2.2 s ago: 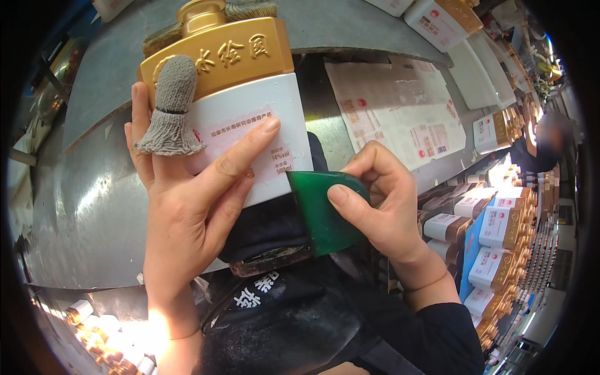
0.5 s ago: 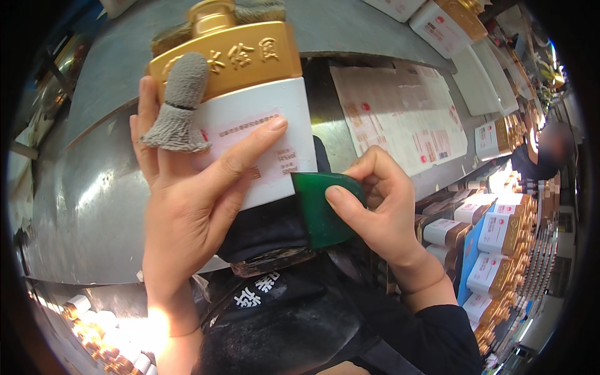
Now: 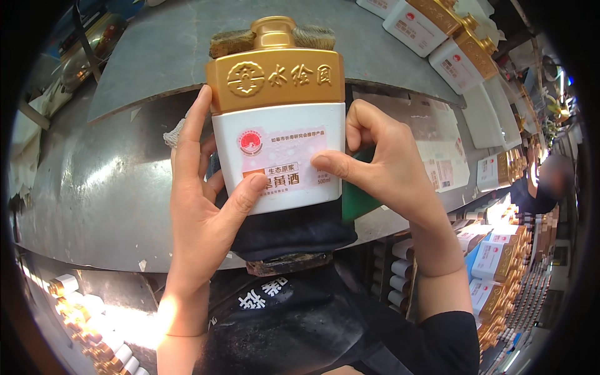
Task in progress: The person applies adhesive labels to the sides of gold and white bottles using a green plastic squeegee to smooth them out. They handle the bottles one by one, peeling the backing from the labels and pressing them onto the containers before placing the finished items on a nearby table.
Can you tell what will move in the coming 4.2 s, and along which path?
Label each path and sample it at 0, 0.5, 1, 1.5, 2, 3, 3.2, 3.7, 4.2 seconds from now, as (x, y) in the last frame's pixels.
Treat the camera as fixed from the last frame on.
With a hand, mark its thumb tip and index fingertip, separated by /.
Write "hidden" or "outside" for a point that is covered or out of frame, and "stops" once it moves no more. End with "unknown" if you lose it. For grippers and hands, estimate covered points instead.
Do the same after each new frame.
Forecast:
gold and white bottle: (277, 122) (278, 121) (277, 121) (281, 119) (279, 117) (279, 117) (279, 117) (232, 132) (199, 156)
green plastic squeegee: (358, 195) (361, 197) (356, 196) (393, 148) (242, 113) hidden hidden (429, 185) (419, 143)
left hand: (266, 174)/(209, 95) (252, 149)/(210, 89) (241, 133)/(205, 83) (264, 178)/(212, 98) (208, 175)/(193, 119) (145, 203)/(148, 177) (139, 187)/(150, 156) (135, 161)/(137, 140) (128, 164)/(123, 144)
right hand: (319, 158)/(359, 149) (315, 157)/(360, 152) (315, 158)/(358, 152) (381, 111)/(378, 119) (283, 140)/(257, 126) (198, 240)/(199, 214) (244, 270)/(259, 257) (426, 151)/(417, 147) (408, 115)/(404, 108)

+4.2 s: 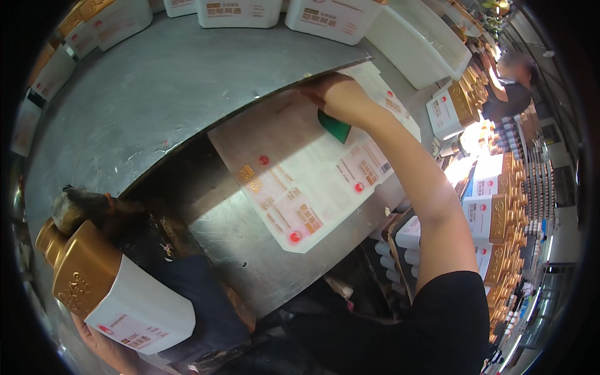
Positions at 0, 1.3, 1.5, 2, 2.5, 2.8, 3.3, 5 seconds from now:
gold and white bottle: (114, 291) (109, 300) (109, 300) (111, 296) (113, 292) (93, 305) (106, 305) hidden
green plastic squeegee: (335, 126) (133, 321) (126, 294) (125, 276) (121, 248) (113, 242) (154, 224) hidden
left hand: (86, 313)/(75, 295) (69, 285)/(69, 285) (58, 262)/(59, 258) (65, 250)/(59, 227) (69, 245)/(60, 223) (43, 287)/(45, 249) (74, 278)/(62, 241) outside
right hand: (305, 100)/(297, 94) (69, 275)/(76, 254) (65, 248)/(77, 227) (65, 233)/(79, 217) (69, 233)/(78, 209) (45, 206)/(70, 185) (68, 182)/(98, 164) (165, 13)/(161, 1)

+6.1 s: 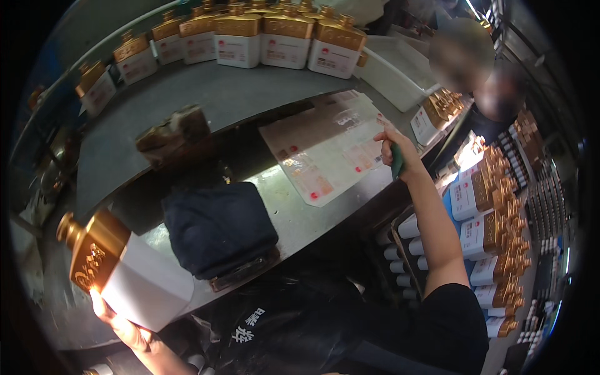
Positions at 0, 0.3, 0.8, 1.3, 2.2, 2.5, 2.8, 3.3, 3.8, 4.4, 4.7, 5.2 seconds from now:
green plastic squeegee: (397, 160) (404, 176) (406, 176) (414, 156) (249, 213) (257, 211) (258, 221) (259, 237) hidden hidden hidden (265, 225)
gold and white bottle: (127, 270) (169, 204) (166, 229) (171, 228) (192, 187) (188, 187) (187, 186) (186, 188) (188, 187) (185, 185) (183, 186) (188, 186)
label with barcode: (369, 154) (369, 154) (389, 148) (394, 151) (191, 212) (201, 210) (202, 209) (197, 212) (199, 212) (196, 211) (195, 213) (200, 209)
left hand: (91, 292)/(103, 267) (125, 208)/(139, 199) (122, 209)/(122, 201) (123, 208)/(118, 196) (217, 251)/(154, 194) (198, 237)/(181, 197) (191, 231)/(178, 193) (181, 226)/(157, 190) (190, 231)/(166, 191) (174, 203)/(139, 175) (171, 203)/(139, 178) (168, 194)/(138, 175)
right hand: (385, 126)/(374, 139) (395, 150)/(388, 149) (402, 149)/(402, 150) (396, 145)/(407, 146) (204, 191)/(215, 187) (226, 179)/(234, 169) (236, 216)/(211, 175) (235, 221)/(211, 170) (236, 226)/(210, 176) (238, 215)/(214, 178) (237, 216)/(211, 177) (225, 197)/(231, 149)

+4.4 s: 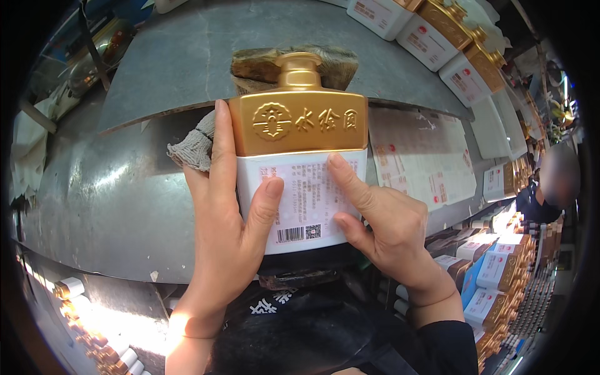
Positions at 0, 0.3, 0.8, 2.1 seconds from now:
green plastic squeegee: hidden hidden (371, 244) (266, 286)
left hand: (272, 177)/(221, 110) (268, 177)/(218, 114) (270, 164)/(217, 108) (211, 221)/(201, 161)
right hand: (340, 217)/(336, 161) (338, 217)/(332, 158) (338, 191)/(359, 128) (320, 232)/(297, 240)

